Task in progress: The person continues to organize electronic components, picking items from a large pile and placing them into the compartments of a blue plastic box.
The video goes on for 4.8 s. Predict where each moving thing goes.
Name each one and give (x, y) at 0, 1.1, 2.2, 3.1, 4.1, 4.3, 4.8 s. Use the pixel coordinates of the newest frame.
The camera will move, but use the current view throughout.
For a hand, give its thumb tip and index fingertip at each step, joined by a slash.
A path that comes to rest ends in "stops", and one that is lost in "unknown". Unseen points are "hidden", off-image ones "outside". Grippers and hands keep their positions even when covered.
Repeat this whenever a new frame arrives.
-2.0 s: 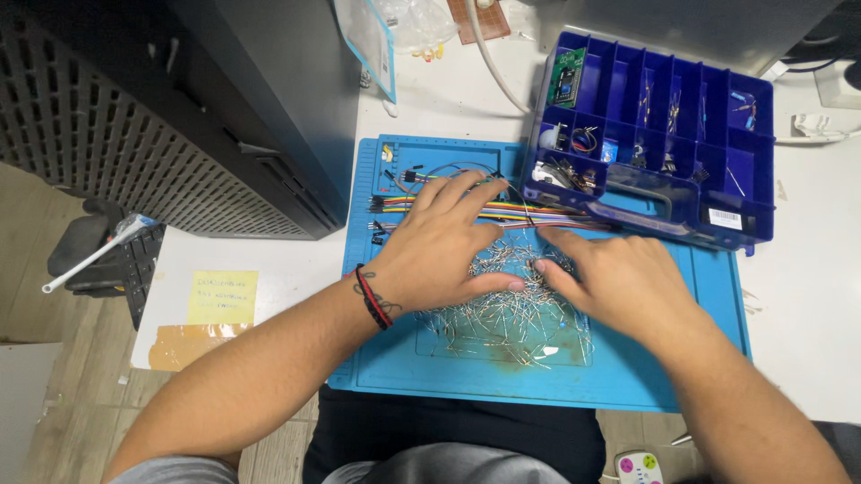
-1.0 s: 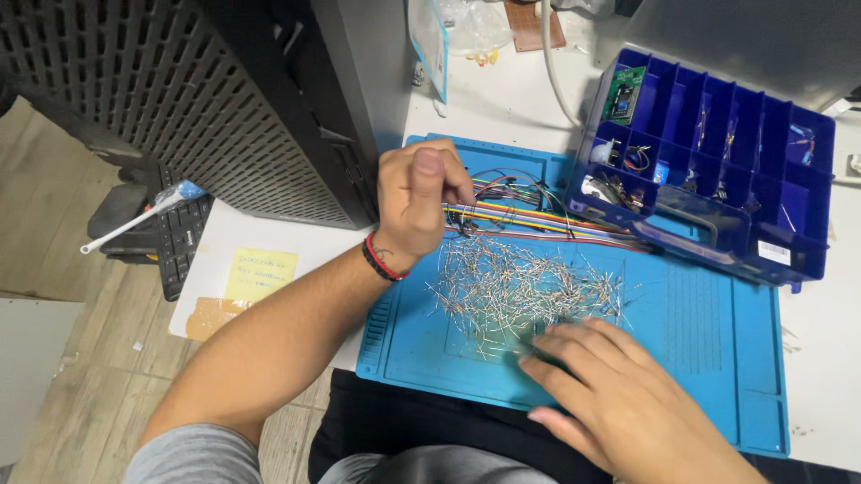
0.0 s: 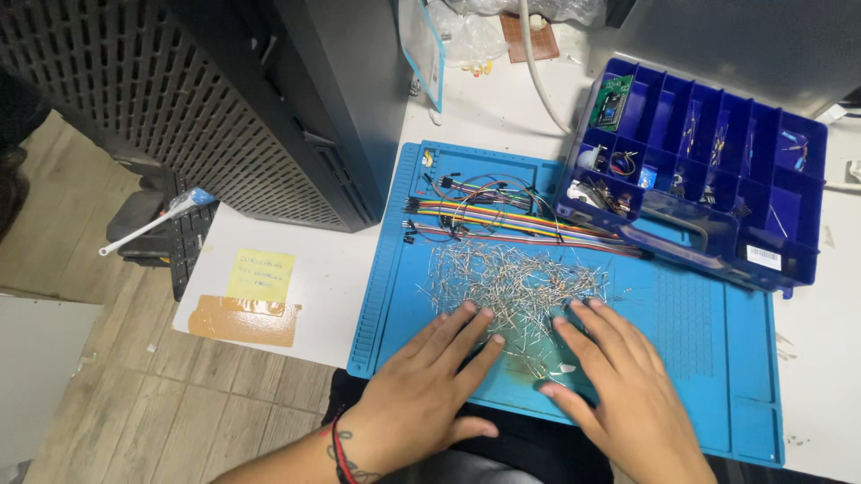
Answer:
left hand: (499, 436)/(501, 341) (430, 261)/(419, 266) (433, 299)/(428, 296) (456, 226)/(462, 225) (448, 213)/(457, 223) (458, 215)/(459, 221) (528, 242)/(524, 233)
right hand: (543, 393)/(556, 322) (554, 376)/(561, 344) (620, 134)/(614, 114) (564, 215)/(561, 209) (549, 231)/(543, 225) (555, 230)/(551, 224) (540, 242)/(543, 235)

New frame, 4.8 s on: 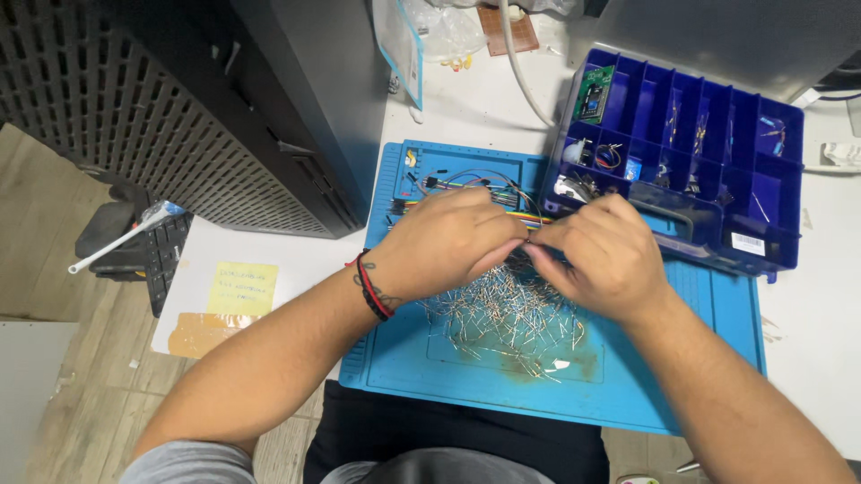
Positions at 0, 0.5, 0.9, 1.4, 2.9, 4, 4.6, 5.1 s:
thin metal component lead: hidden hidden hidden hidden (533, 268) (539, 250) (541, 248) (542, 241)
tiny electronic component: (526, 241) (627, 191) (640, 177) hidden hidden hidden hidden hidden
left hand: (517, 243)/(512, 234) (514, 222)/(514, 211) (501, 215)/(507, 204) (510, 218)/(508, 205) (531, 286)/(524, 263) (531, 247)/(536, 244) (529, 247)/(535, 244) (524, 239)/(530, 235)
right hand: (529, 243)/(531, 234) (635, 189)/(639, 195) (651, 177)/(645, 183) (614, 198)/(612, 202) (540, 272)/(542, 268) (543, 249)/(543, 248) (547, 247)/(545, 246) (557, 247)/(563, 235)

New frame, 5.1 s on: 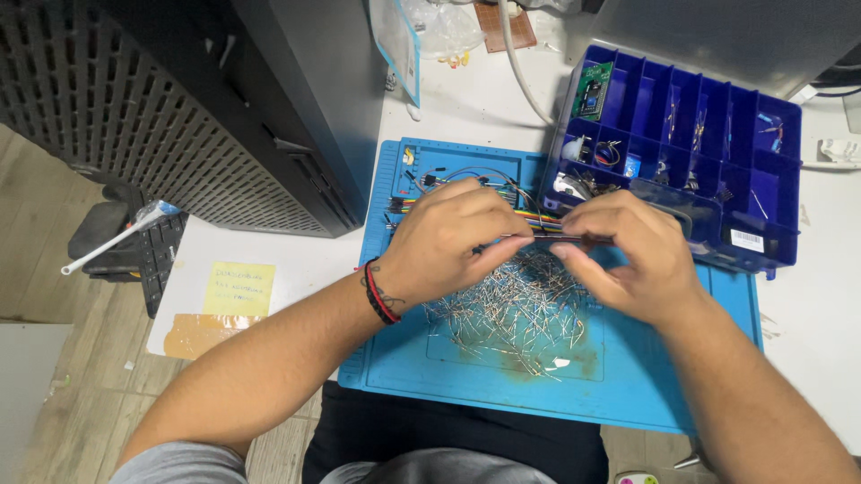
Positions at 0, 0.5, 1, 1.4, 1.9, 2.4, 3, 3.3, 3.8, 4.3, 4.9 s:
right hand: (559, 244)/(565, 232) (544, 251)/(545, 248) (546, 251)/(552, 249) (548, 246)/(553, 247) (551, 248)/(556, 248) (551, 246)/(551, 245) (573, 232)/(579, 218) (547, 246)/(551, 223) (549, 238)/(546, 210) (541, 245)/(540, 202) (536, 247)/(536, 196)

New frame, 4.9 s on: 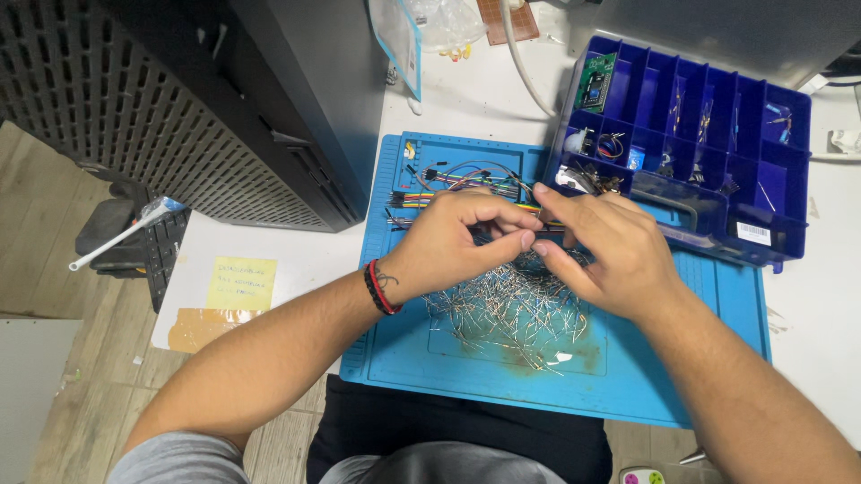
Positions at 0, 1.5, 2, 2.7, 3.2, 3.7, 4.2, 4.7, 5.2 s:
thin metal component lead: (540, 231) (520, 214) (518, 196) (533, 226) (541, 225) (544, 226) (544, 232) stops
left hand: (529, 238)/(540, 226) (519, 212)/(519, 212) (511, 199)/(516, 194) (524, 218)/(528, 211) (532, 226)/(538, 214) (531, 228)/(535, 223) (534, 233)/(531, 232) (539, 238)/(548, 232) (539, 242)/(547, 239)
right hand: (537, 241)/(537, 190) (515, 258)/(517, 192) (534, 237)/(535, 196) (530, 233)/(536, 228) (546, 225)/(547, 224) (546, 226)/(547, 219) (548, 227)/(551, 226) (548, 234)/(553, 233) (549, 234)/(555, 232)

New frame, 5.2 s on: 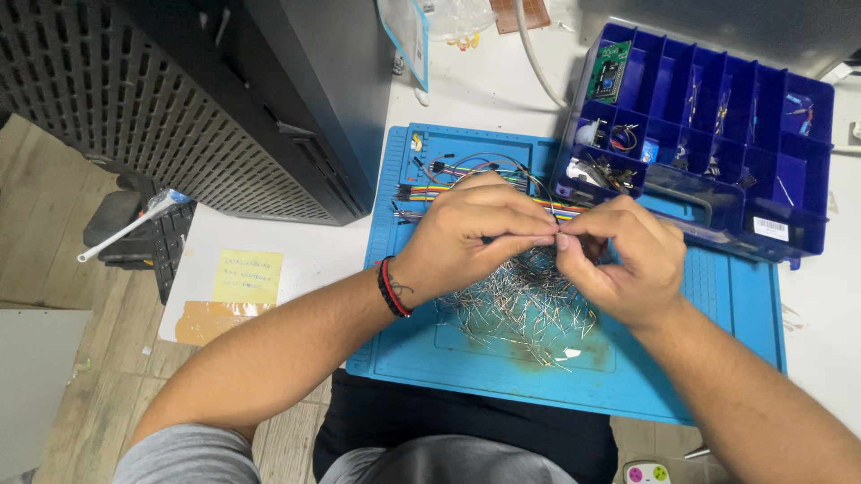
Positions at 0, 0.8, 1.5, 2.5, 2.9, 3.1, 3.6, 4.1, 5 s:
thin metal component lead: (557, 233) (553, 225) (552, 225) (549, 227) (550, 224) (549, 224) (555, 212) (548, 231) (552, 223)
left hand: (549, 237)/(557, 234) (544, 227)/(549, 219) (541, 226)/(546, 218) (539, 226)/(548, 219) (535, 222)/(540, 219) (532, 221)/(537, 217) (537, 218)/(544, 212) (541, 233)/(547, 232) (533, 227)/(542, 219)
right hand: (559, 229)/(565, 226) (558, 220)/(559, 221) (555, 223)/(557, 221) (556, 224)/(557, 223) (564, 219)/(563, 223) (561, 216)/(563, 223) (574, 212)/(578, 203) (553, 228)/(551, 225) (564, 214)/(562, 190)

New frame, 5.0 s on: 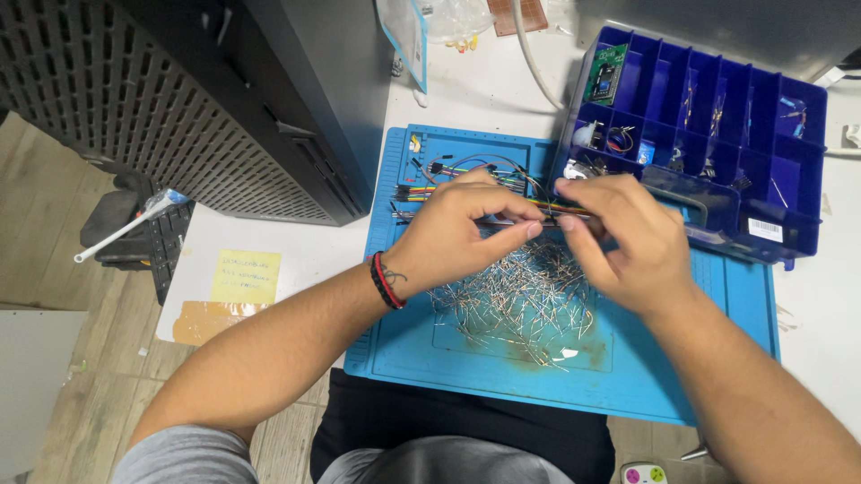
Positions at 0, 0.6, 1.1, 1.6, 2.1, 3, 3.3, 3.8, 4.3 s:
thin metal component lead: (549, 223) (530, 199) (526, 210) (525, 202) (528, 198) (537, 201) (545, 212) (545, 218) (591, 172)
left hand: (530, 226)/(539, 219) (523, 200)/(528, 195) (523, 206)/(518, 212) (520, 200)/(518, 203) (520, 196)/(524, 194) (530, 206)/(535, 198) (535, 211)/(541, 199) (539, 215)/(543, 207) (522, 196)/(528, 182)
right hand: (561, 214)/(559, 191) (537, 234)/(533, 193) (526, 245)/(524, 192) (521, 249)/(522, 189) (530, 242)/(534, 183) (538, 231)/(544, 189) (550, 215)/(549, 207) (550, 215)/(550, 214) (601, 178)/(604, 170)

